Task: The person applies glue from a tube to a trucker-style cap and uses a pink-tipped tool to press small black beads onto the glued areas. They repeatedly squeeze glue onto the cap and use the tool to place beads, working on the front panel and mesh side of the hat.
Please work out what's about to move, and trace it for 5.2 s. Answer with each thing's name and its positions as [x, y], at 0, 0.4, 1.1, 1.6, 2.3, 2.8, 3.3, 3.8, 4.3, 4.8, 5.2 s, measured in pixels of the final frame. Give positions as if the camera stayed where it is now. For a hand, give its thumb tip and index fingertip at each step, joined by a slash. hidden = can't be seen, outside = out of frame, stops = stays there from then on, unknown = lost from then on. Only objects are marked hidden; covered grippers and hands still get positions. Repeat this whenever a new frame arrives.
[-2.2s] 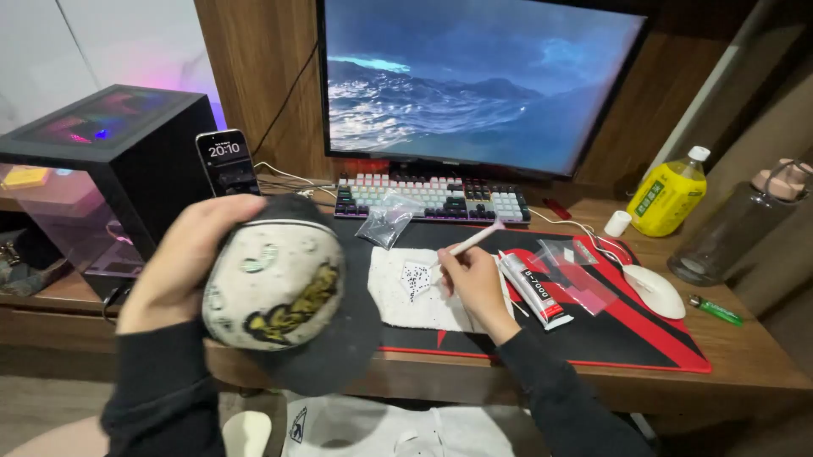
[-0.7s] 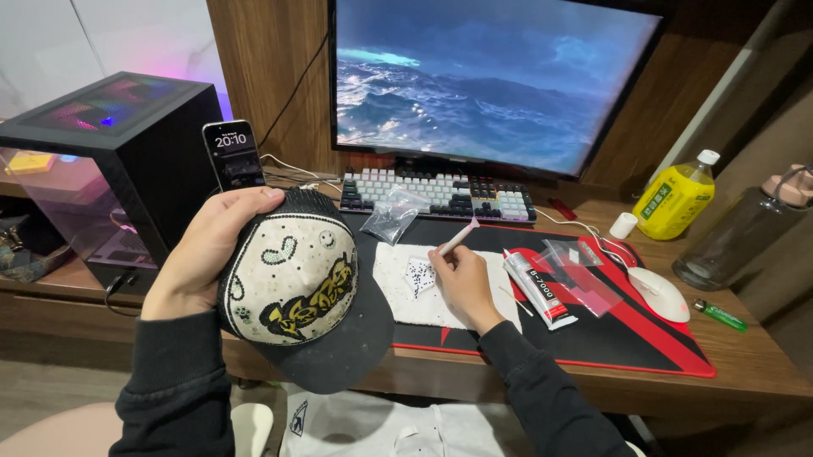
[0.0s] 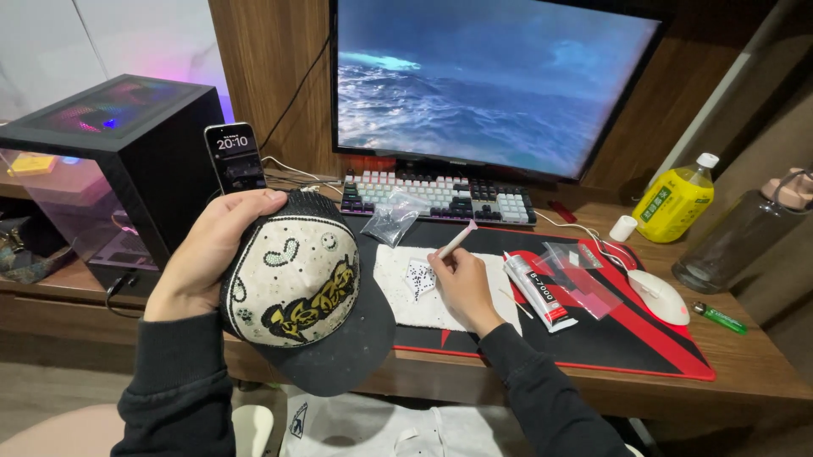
black and white trucker cap: [305, 289] [325, 299] [437, 341] [429, 356] [424, 355] [428, 355] [424, 348] [427, 348] [426, 346] [408, 340] [420, 337]
white pink-tipped bead pen: [453, 242] [490, 228] [582, 280] [590, 291] [583, 288] [580, 282] [556, 306] [540, 303] [537, 310] [521, 248] [510, 254]
left hand: [284, 195]/[292, 214] [316, 204]/[324, 218] [414, 238]/[424, 236] [447, 258]/[425, 285] [441, 252]/[408, 279] [440, 247]/[412, 275] [439, 241]/[413, 276] [436, 238]/[423, 273] [436, 239]/[414, 274] [415, 244]/[414, 267] [401, 235]/[403, 260]
right hand: [432, 258]/[434, 262] [458, 232]/[455, 235] [489, 292]/[482, 304] [497, 297]/[494, 306] [491, 304]/[488, 314] [491, 296]/[488, 306] [466, 316]/[466, 320] [455, 316]/[456, 320] [451, 320]/[452, 319] [476, 225]/[457, 241] [459, 241]/[471, 239]

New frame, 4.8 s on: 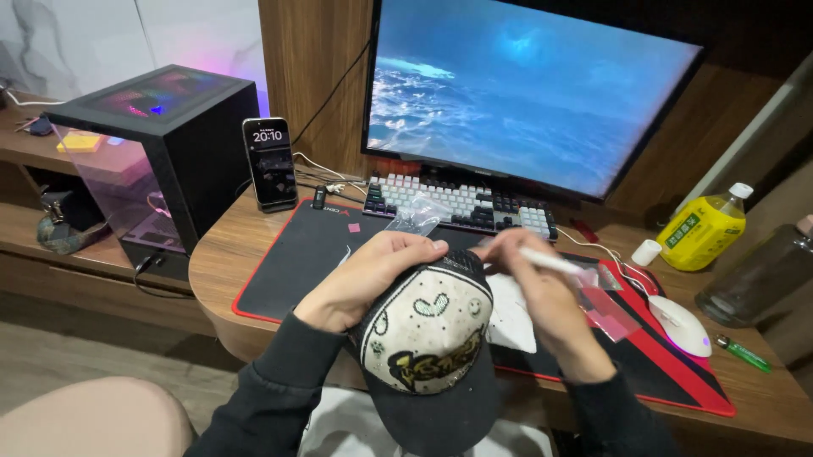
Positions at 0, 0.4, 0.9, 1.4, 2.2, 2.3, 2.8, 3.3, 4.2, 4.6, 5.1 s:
black and white trucker cap: [428, 343] [437, 341] [444, 329] [443, 337] [421, 343] [414, 330] [388, 276] [403, 287] [434, 320] [453, 326] [459, 332]
white pink-tipped bead pen: [549, 261] [534, 268] [545, 267] [534, 272] [511, 277] [510, 275] [505, 309] stops
white and red glue tube: [539, 278] [539, 278] [539, 278] [539, 278] [539, 278] [539, 278] [539, 278] [581, 267] hidden hidden [742, 333]
left hand: [442, 249]/[439, 271] [427, 239]/[426, 264] [420, 233]/[421, 259] [417, 237]/[421, 266] [434, 255]/[434, 276] [411, 232]/[410, 251] [355, 181]/[357, 200] [380, 186]/[381, 205] [402, 209]/[416, 219] [422, 219]/[432, 229] [434, 221]/[443, 241]
right hand: [505, 236]/[484, 250] [485, 251]/[497, 249] [507, 248]/[514, 250] [489, 254]/[498, 257] [479, 260]/[488, 245] [492, 268]/[493, 252] [538, 291]/[537, 256] [565, 280]/[563, 228] [725, 268]/[643, 233] [598, 310]/[579, 275] [547, 322]/[541, 291]

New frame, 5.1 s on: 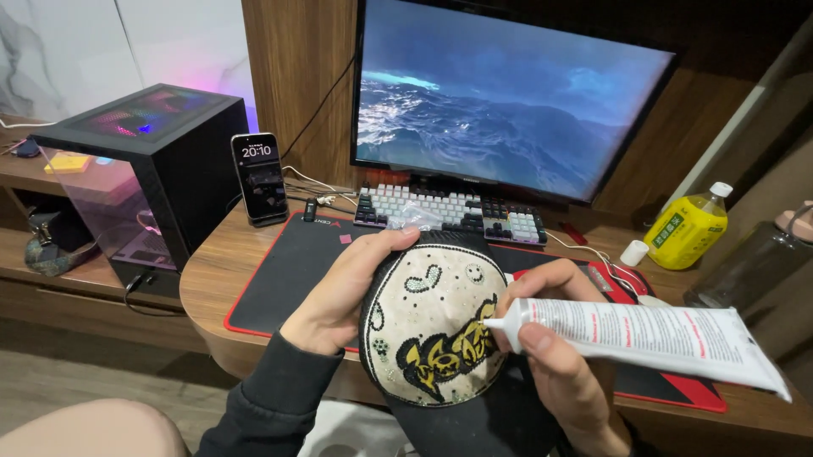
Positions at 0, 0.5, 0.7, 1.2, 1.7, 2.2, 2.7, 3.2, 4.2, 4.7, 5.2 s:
black and white trucker cap: [445, 340] [444, 339] [444, 339] [444, 338] [444, 339] [445, 338] [430, 335] [266, 271] [250, 277] stops
white and red glue tube: [638, 338] [627, 342] [624, 343] [625, 345] [623, 343] [625, 344] [632, 320] [561, 255] [483, 263] [440, 310] [413, 317]
left hand: [417, 232]/[426, 252] [420, 231]/[435, 252] [420, 231]/[439, 249] [421, 232]/[436, 249] [423, 232]/[443, 249] [423, 231]/[438, 250] [405, 225]/[418, 230] [261, 192]/[265, 207] [351, 281]/[349, 267] [389, 341]/[375, 342] [382, 335]/[372, 347]
right hand: [524, 328]/[520, 298] [502, 327]/[515, 308] [500, 329]/[515, 310] [499, 329]/[516, 310] [496, 330]/[511, 309] [497, 323]/[514, 308] [535, 308]/[536, 294] [502, 242]/[505, 268] [447, 290]/[455, 243] [426, 334]/[426, 312] [414, 333]/[407, 314]

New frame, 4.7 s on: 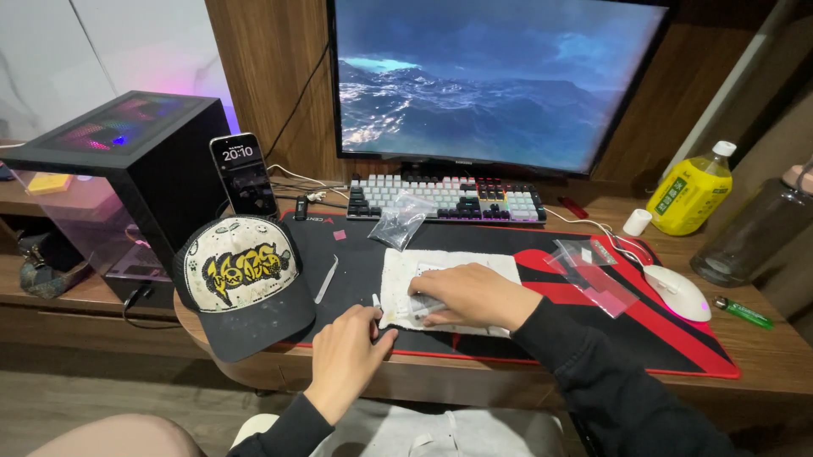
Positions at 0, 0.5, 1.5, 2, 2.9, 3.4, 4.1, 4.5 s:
white and red glue tube: [432, 305] [410, 312] [451, 291] [455, 294] [428, 308] [426, 309] [422, 311] [429, 309]
left hand: [392, 333]/[377, 335] [384, 327]/[374, 341] [383, 327]/[383, 335] [392, 314]/[392, 316] [394, 324]/[402, 304] [393, 328]/[400, 304] [391, 328]/[389, 308] [390, 327]/[391, 315]
right hand: [428, 323]/[426, 301] [416, 323]/[408, 304] [444, 311]/[433, 277] [442, 314]/[426, 283] [427, 328]/[419, 300] [422, 328]/[414, 302] [426, 325]/[414, 305] [437, 316]/[428, 301]

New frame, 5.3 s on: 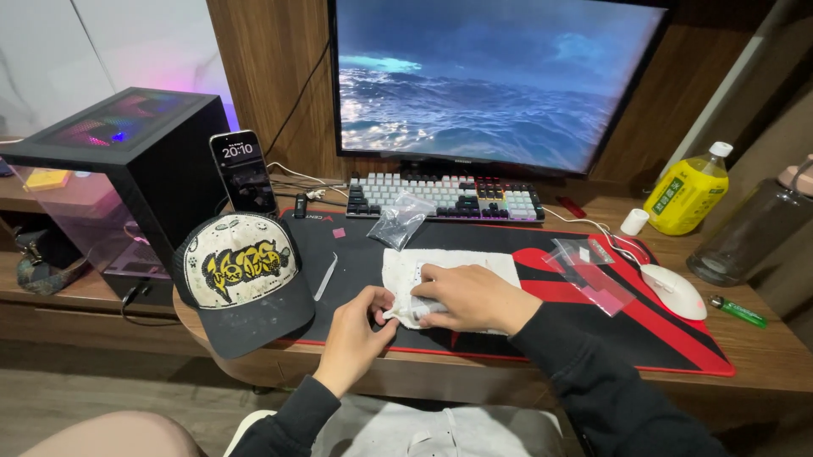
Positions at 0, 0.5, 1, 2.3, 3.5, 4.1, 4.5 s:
black and white trucker cap: [243, 279] [243, 279] [243, 279] [243, 279] [243, 279] [239, 255] [265, 233]
white and red glue tube: [427, 307] [418, 307] [417, 312] [438, 307] [538, 311] [558, 316] [584, 319]
left hand: [393, 322]/[393, 306] [389, 320]/[390, 305] [390, 323]/[390, 309] [391, 321]/[383, 319] [270, 342]/[288, 330] [244, 332]/[226, 293] [299, 325]/[272, 273]
right hand: [422, 324]/[418, 298] [420, 321]/[417, 295] [436, 336]/[414, 298] [436, 318]/[432, 304] [566, 294]/[511, 274] [592, 282]/[530, 274] [621, 265]/[554, 273]

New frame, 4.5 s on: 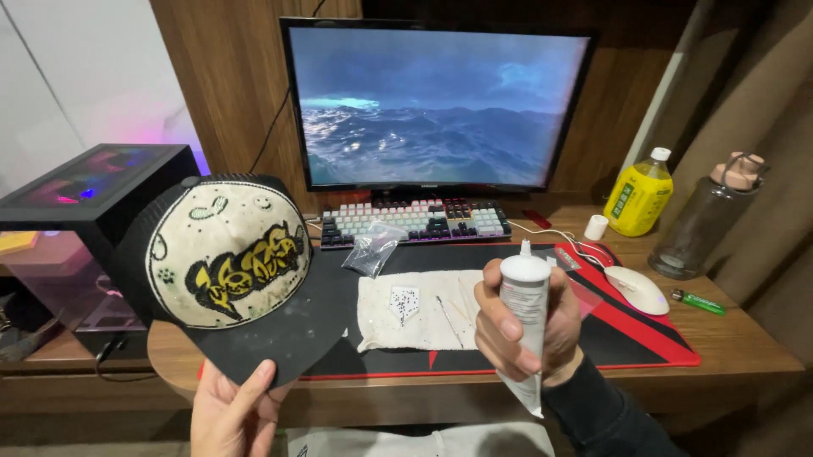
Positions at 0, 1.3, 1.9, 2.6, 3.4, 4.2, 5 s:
black and white trucker cap: [231, 274] [453, 284] [459, 298] [472, 312] stops
white and red glue tube: [523, 325] [748, 292] [687, 317] [727, 309] stops
left hand: [268, 361]/[241, 313] [379, 274]/[434, 266] [384, 285]/[428, 267] [389, 290]/[433, 279] [393, 292]/[439, 276] stops
right hand: [551, 272]/[492, 286] [679, 261]/[705, 190] [569, 298]/[567, 254] [609, 277]/[615, 270] [590, 268]/[599, 264] [609, 262]/[609, 260] [590, 260]/[597, 258]

